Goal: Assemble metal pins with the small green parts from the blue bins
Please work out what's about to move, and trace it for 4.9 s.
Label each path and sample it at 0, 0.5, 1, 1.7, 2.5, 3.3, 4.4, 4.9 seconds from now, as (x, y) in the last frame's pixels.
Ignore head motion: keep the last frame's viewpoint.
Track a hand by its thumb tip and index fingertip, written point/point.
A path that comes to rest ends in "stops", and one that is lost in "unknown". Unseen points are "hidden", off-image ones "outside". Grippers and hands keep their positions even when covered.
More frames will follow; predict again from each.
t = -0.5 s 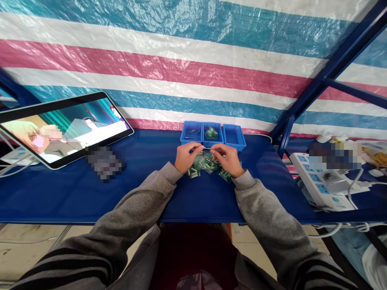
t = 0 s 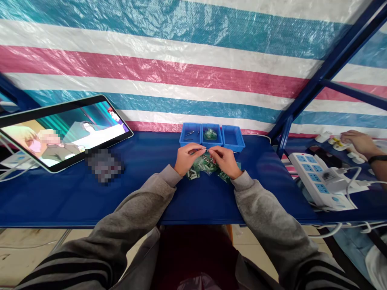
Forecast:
thin metal pin: (207, 150) (209, 148) (206, 149) (208, 149) (207, 150) (209, 146) (196, 140) hidden
left hand: (206, 150)/(205, 149) (204, 150)/(206, 149) (204, 149)/(204, 151) (205, 150)/(204, 151) (206, 150)/(205, 151) (204, 149)/(208, 148) (196, 138)/(197, 138) (201, 172)/(205, 153)
right hand: (210, 151)/(209, 156) (214, 147)/(211, 151) (210, 152)/(208, 151) (212, 149)/(212, 153) (210, 151)/(208, 155) (214, 147)/(210, 149) (212, 148)/(212, 158) (214, 161)/(212, 154)

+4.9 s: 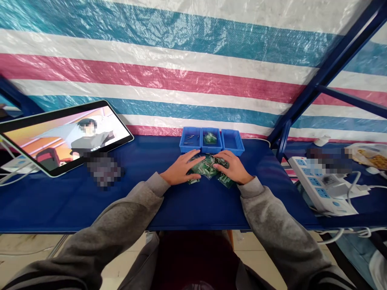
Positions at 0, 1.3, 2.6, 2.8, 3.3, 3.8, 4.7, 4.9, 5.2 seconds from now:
small clear bag of green parts: hidden hidden hidden (202, 165) (203, 163) (209, 145) (208, 158) stops
left hand: (201, 176)/(205, 157) (204, 176)/(205, 158) (200, 179)/(199, 156) (197, 177)/(197, 164) (195, 166)/(197, 159) (207, 145)/(206, 138) (206, 152)/(206, 144) (206, 151)/(208, 152) (209, 155)/(206, 159)
right hand: (214, 165)/(212, 157) (209, 175)/(208, 159) (212, 173)/(212, 157) (212, 172)/(212, 155) (214, 169)/(213, 156) (213, 143)/(213, 148) (214, 155)/(207, 152) (213, 154)/(211, 153) (215, 153)/(211, 148)

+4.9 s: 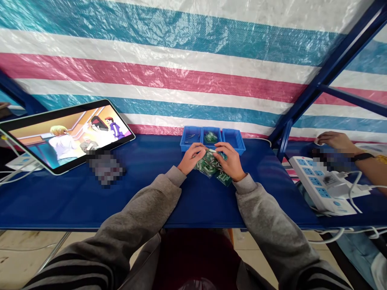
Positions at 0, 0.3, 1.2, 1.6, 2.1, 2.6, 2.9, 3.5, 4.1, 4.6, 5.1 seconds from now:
small clear bag of green parts: (209, 155) (210, 156) (209, 155) (208, 156) (210, 155) (209, 157) (209, 154) (207, 156) (211, 139) stops
thin metal pin: hidden hidden hidden hidden hidden hidden hidden hidden hidden (191, 154) (200, 152)
left hand: (207, 151)/(209, 151) (210, 155)/(207, 159) (209, 154)/(206, 144) (205, 149)/(205, 147) (208, 155)/(206, 147) (207, 153)/(209, 155) (207, 153)/(205, 146) (208, 155)/(206, 154) (190, 143)/(191, 145) (188, 156)/(188, 155) (195, 154)/(194, 155)
right hand: (214, 153)/(211, 153) (216, 152)/(212, 147) (219, 151)/(211, 147) (213, 158)/(207, 152) (217, 153)/(212, 147) (214, 153)/(212, 154) (218, 152)/(211, 149) (212, 154)/(212, 155) (224, 144)/(224, 136) (218, 147)/(219, 137) (215, 150)/(213, 148)

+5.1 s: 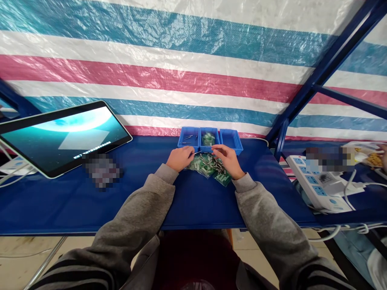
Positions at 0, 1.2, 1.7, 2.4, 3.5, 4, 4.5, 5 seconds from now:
thin metal pin: (198, 153) (204, 160) (205, 160) (208, 153) stops
left hand: (193, 154)/(192, 156) (200, 158)/(202, 158) (199, 162)/(200, 162) (204, 152)/(204, 154) (203, 152)/(202, 158) (204, 153)/(204, 160) (203, 152)/(202, 159) (207, 155)/(206, 154)
right hand: (213, 150)/(211, 148) (207, 162)/(211, 163) (207, 163)/(210, 164) (212, 151)/(212, 156) (208, 156)/(207, 157) (210, 155)/(212, 159) (209, 154)/(209, 157) (211, 152)/(209, 155)

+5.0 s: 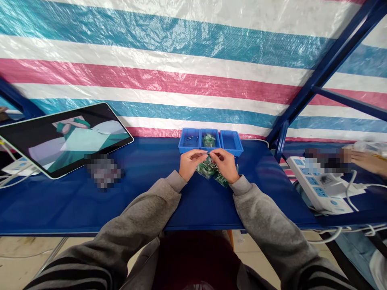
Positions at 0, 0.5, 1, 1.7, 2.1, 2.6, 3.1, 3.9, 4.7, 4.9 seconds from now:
thin metal pin: (208, 153) (215, 151) (213, 152) (206, 155) (209, 154) (208, 153) (208, 152) (190, 141) hidden hidden
left hand: (208, 156)/(207, 155) (211, 156)/(214, 156) (208, 155)/(209, 155) (204, 152)/(205, 150) (207, 154)/(206, 157) (205, 153)/(203, 159) (205, 154)/(207, 154) (190, 146)/(190, 148) (185, 156)/(184, 157) (188, 157)/(187, 157)
right hand: (211, 153)/(210, 156) (221, 146)/(217, 149) (220, 147)/(216, 150) (209, 156)/(208, 159) (212, 152)/(211, 159) (211, 154)/(210, 157) (212, 152)/(210, 158) stops

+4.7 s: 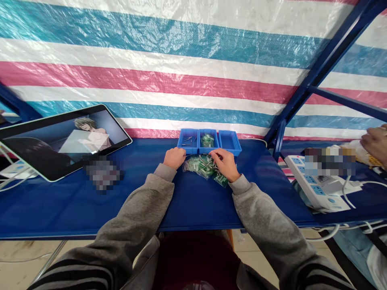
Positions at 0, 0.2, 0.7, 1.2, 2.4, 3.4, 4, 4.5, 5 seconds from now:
left hand: (184, 157)/(183, 157) (187, 157)/(186, 157) (203, 159)/(204, 160) (205, 155)/(206, 156) stops

